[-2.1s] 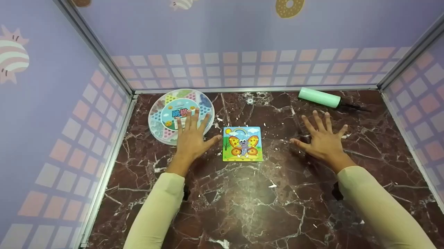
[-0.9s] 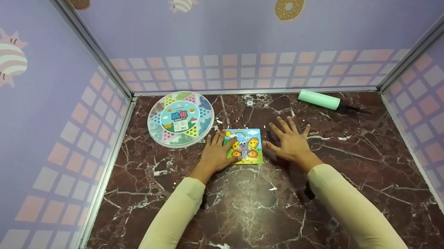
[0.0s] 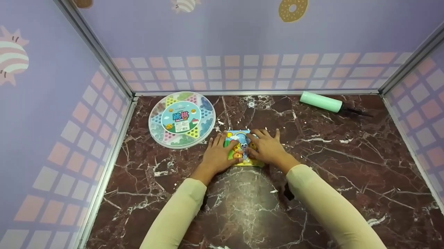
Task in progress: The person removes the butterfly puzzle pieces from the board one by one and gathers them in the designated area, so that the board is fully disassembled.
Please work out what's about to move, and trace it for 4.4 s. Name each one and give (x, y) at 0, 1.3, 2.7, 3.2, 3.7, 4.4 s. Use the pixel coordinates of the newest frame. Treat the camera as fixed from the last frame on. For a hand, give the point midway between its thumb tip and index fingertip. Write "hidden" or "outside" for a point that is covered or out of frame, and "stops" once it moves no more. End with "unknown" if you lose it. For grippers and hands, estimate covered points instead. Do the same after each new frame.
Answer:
jigsaw piece with yellow sun: (232, 136) (231, 136) (231, 136) (231, 136) (233, 135) (243, 136)
right hand: (243, 139) (230, 134) (227, 133) (226, 133) (228, 138) (239, 137)

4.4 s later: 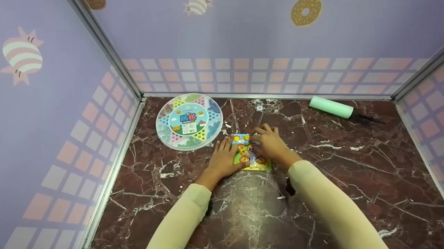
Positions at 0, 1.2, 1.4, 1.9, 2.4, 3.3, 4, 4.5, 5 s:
jigsaw piece with yellow sun: (250, 140) (278, 140) (279, 140) (280, 140) (281, 140) hidden (283, 140) stops
right hand: (246, 141) (276, 140) (277, 139) (280, 139) (276, 138) (252, 140) (247, 139) stops

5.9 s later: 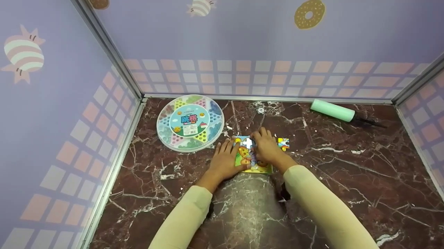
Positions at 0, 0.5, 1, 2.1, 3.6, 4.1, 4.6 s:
jigsaw piece with rainbow: (253, 140) (251, 140) (251, 141) (267, 141) (295, 142) stops
right hand: (249, 141) (249, 140) (247, 142) (265, 144) (294, 144) stops

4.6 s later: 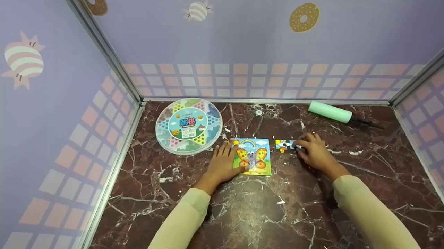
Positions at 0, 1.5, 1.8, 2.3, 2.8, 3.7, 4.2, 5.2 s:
right hand: (292, 145) (291, 144) (291, 144) (286, 140) (271, 141) (257, 144) stops

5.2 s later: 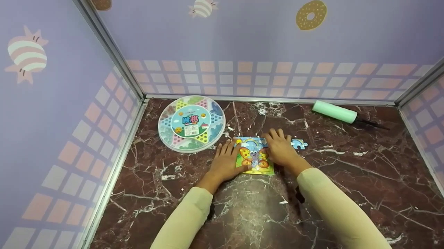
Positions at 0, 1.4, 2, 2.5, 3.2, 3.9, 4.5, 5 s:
jigsaw piece with white cloud: (264, 142) (265, 143) (263, 142) (263, 141) (264, 143) (275, 143) (289, 141) (300, 141)
right hand: (259, 140) (259, 142) (258, 143) (256, 146) (260, 148) (273, 146) (286, 144) (295, 143)

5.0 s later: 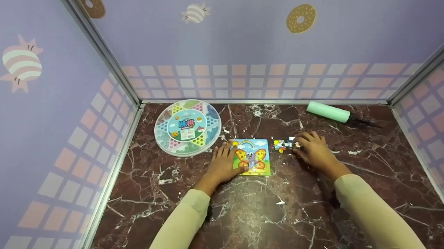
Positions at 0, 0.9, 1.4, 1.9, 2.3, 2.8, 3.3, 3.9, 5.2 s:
jigsaw piece with white cloud: (295, 142) (308, 143) (307, 144) (307, 143) (306, 143) (307, 143) (307, 144) (307, 143) hidden
right hand: (290, 144) (303, 143) (304, 146) (304, 146) (304, 146) (304, 145) (305, 146) (305, 146) (295, 144)

